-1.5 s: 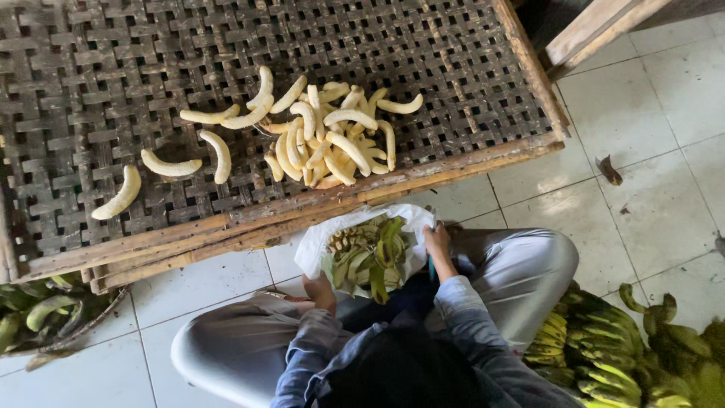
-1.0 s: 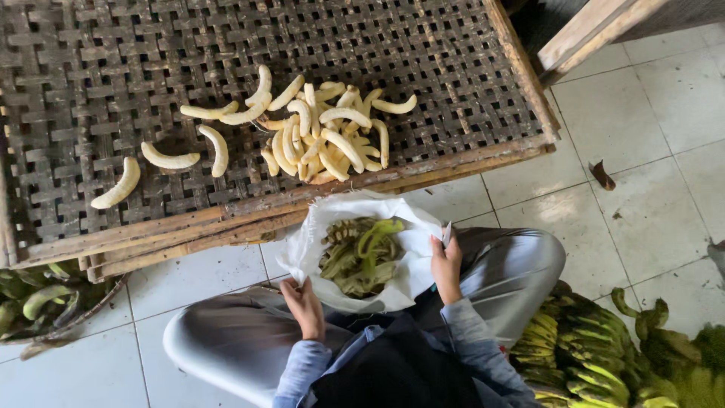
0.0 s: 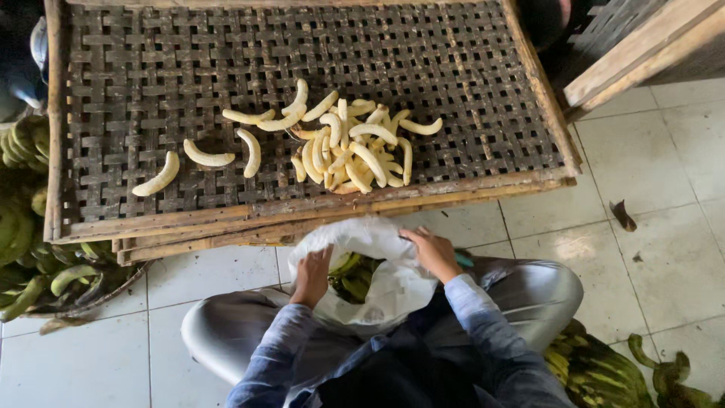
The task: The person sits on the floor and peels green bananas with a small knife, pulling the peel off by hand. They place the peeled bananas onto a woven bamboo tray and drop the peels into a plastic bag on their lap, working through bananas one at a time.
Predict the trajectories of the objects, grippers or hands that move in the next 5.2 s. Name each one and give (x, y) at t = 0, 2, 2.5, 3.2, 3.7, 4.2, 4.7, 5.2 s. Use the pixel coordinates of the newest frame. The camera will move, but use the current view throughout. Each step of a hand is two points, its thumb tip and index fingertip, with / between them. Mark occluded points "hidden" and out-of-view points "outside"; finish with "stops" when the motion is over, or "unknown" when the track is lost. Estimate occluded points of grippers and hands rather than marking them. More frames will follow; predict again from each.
small knife with teal handle: (462, 258) (295, 226) (290, 232) (290, 159) (290, 100) (425, 255) (398, 259) (414, 258)
bunch of green bananas: hidden outside outside (70, 204) (241, 171) (276, 173) (272, 174) (280, 178)
peeled banana: (252, 152) (252, 152) (252, 152) (269, 154) (275, 126) stops
single banana: hidden hidden hidden hidden hidden hidden (311, 211) (355, 231)
left hand: (323, 269)/(333, 238) outside outside (45, 217)/(50, 210) (216, 166)/(221, 161) (311, 199)/(297, 167) (291, 177)/(291, 179) (329, 201)/(338, 210)
right hand: (415, 243)/(398, 227) (281, 226)/(286, 227) (276, 229)/(282, 230) (280, 163)/(293, 151) (284, 124)/(296, 95) (405, 231)/(413, 221) (385, 255)/(389, 242) (402, 264)/(410, 249)

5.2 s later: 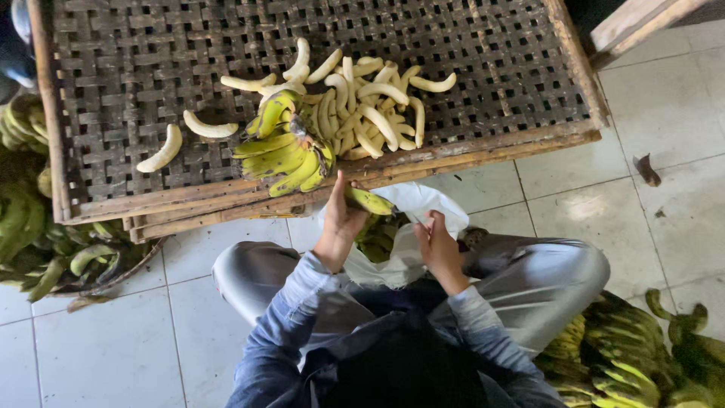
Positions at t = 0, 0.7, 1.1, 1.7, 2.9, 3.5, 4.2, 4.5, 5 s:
small knife with teal handle: (428, 224) (408, 201) (384, 228) (434, 209) (482, 214) (420, 225) (476, 239) (416, 252) (397, 225)
single banana: (367, 199) (384, 194) (373, 195) (361, 193) (428, 199) (392, 197) (347, 186) (402, 117) (443, 125)
banana peel: hidden hidden hidden hidden hidden hidden (458, 209) (402, 224) hidden
left hand: (338, 170)/(349, 179) (348, 180)/(365, 177) (368, 167)/(377, 153) (367, 173)/(368, 164) (376, 175)/(374, 173) (393, 206)/(396, 204) (347, 167)/(354, 170) (369, 118)/(337, 84) (303, 111)/(277, 91)
right hand: (417, 230)/(424, 215) (405, 205)/(416, 190) (381, 234)/(388, 220) (431, 216)/(431, 203) (467, 189)/(460, 193) (424, 190)/(419, 194) (476, 210)/(468, 214) (418, 216)/(415, 221) (388, 228)/(392, 222)

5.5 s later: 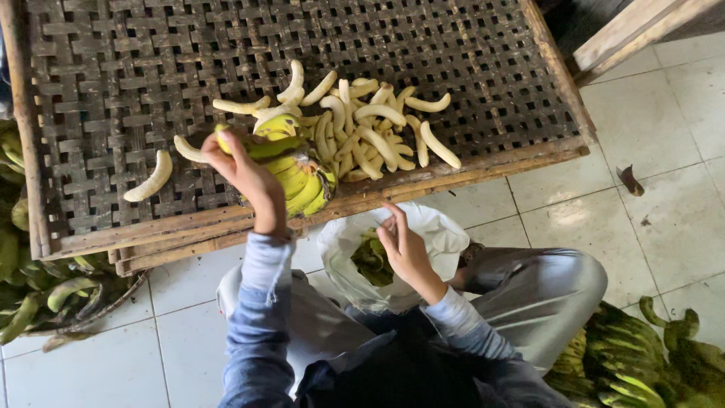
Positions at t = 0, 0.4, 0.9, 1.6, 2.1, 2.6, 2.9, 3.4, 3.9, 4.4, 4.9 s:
small knife with teal handle: (392, 227) (388, 212) (391, 220) (450, 223) (424, 220) (430, 234) (405, 238) (385, 201) (415, 219) (427, 232) (389, 235)
single banana: (258, 147) (360, 200) (372, 212) (368, 197) (393, 206) (365, 202) (365, 195) (370, 198) (386, 198) (384, 158) (419, 224)
left hand: (229, 139)/(231, 137) (319, 174)/(330, 175) (338, 182)/(354, 182) (367, 207)/(371, 172) (392, 207)/(393, 197) (358, 196)/(359, 182) (354, 190)/(361, 179) (365, 191)/(372, 187) (379, 194)/(387, 184) (392, 177)/(378, 155) (313, 220)/(289, 193)
right hand: (380, 230)/(387, 206) (384, 217)/(391, 191) (392, 222)/(397, 200) (447, 226)/(450, 216) (394, 213)/(406, 195) (416, 213)/(413, 211) (395, 237)/(401, 234) (388, 199)/(391, 198) (407, 191)/(399, 192) (414, 227)/(416, 228) (384, 238)/(390, 234)

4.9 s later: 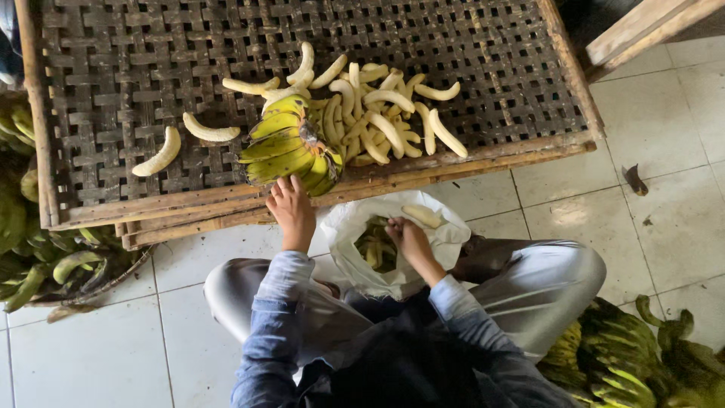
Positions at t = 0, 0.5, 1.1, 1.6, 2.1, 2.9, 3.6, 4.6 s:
small knife with teal handle: (391, 223) (436, 223) (417, 193) (393, 155) (401, 192) (421, 233) (391, 204) (414, 209)
single banana: (421, 214) (419, 202) (425, 146) (410, 95) stops
single banana: hidden hidden (275, 150) (331, 162) (379, 194) (370, 217) (373, 185) (380, 190)
left hand: (316, 205)/(294, 177) (312, 203)/(302, 187) (288, 151)/(275, 143) (324, 169)/(326, 146) (370, 201)/(381, 178) (382, 220)/(373, 202) (364, 191)/(375, 187) (386, 198)/(372, 154)
right hand: (386, 227)/(392, 223) (407, 217)/(414, 203) (418, 156)/(430, 147) (389, 164)/(395, 136) (405, 199)/(406, 177) (413, 195)/(410, 217) (379, 202)/(386, 193) (405, 182)/(399, 186)

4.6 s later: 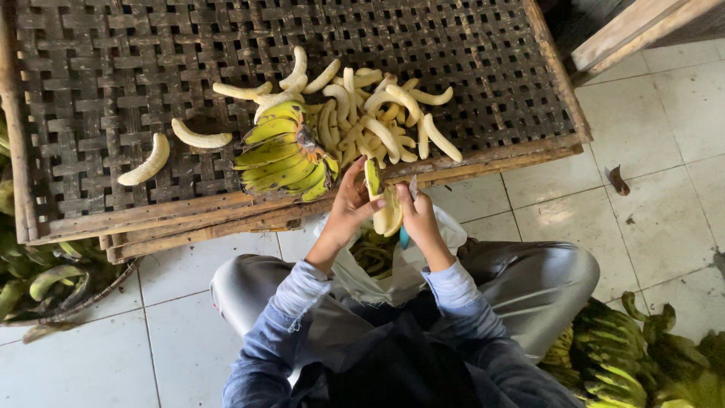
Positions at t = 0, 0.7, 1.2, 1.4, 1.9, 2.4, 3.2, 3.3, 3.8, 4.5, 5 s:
small knife with teal handle: (409, 213) (439, 205) (380, 237) (395, 204) (394, 254) (393, 252) (427, 187) (422, 194) (413, 201) (448, 237) (410, 232)
single banana: (375, 195) (369, 170) (389, 178) (389, 178) (398, 221) (391, 218) (435, 66) stops
single banana: hidden hidden hidden hidden (357, 164) (329, 138) (393, 187) (393, 191) (390, 202) (375, 204) (377, 199)
left hand: (383, 203)/(367, 159) (386, 188)/(366, 147) (338, 179)/(343, 163) (337, 175)/(341, 165) (345, 164)/(349, 149) (328, 154)/(325, 141) (375, 187)/(382, 185) (375, 193)/(386, 199) (383, 200)/(386, 202) (387, 216)/(389, 195) (376, 195)/(390, 187)
right hand: (400, 186)/(394, 190) (428, 203)/(427, 209) (371, 241)/(378, 228) (370, 195)/(394, 188) (390, 203)/(407, 211) (385, 202)/(397, 203) (425, 189)/(435, 168) (418, 197)/(427, 177) (409, 206)/(417, 195) (441, 195)/(435, 219) (400, 225)/(413, 218)

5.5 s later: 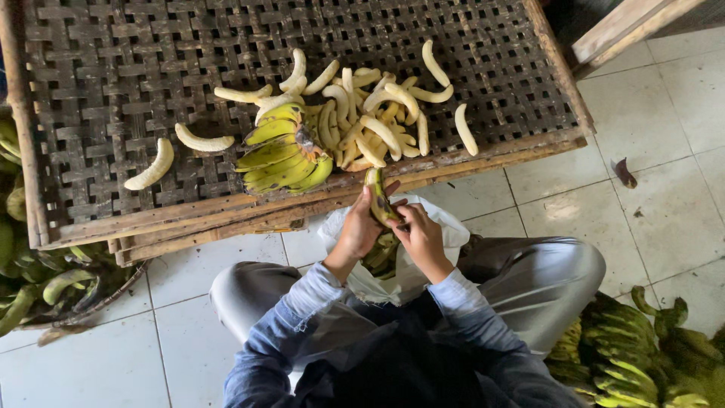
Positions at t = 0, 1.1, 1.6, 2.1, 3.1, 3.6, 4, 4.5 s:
small knife with teal handle: (401, 224) (402, 204) (423, 191) (432, 216) (428, 203) (461, 108) (440, 185) (431, 222)
single banana: (379, 197) (383, 194) (396, 200) (388, 195) (386, 182) (417, 130) (424, 72) (424, 72)
left hand: (364, 187)/(383, 176) (378, 191)/(384, 191) (387, 198)/(381, 193) (385, 195)/(384, 185) (370, 181)/(380, 175) (306, 163)/(285, 148) (263, 163)/(246, 162) (304, 131)/(293, 119)
right hand: (390, 221)/(398, 209) (396, 195)/(399, 191) (415, 188)/(411, 193) (443, 181)/(431, 189) (394, 200)/(402, 176) (413, 127)/(419, 122) (432, 146)/(429, 152) (435, 198)/(428, 200)

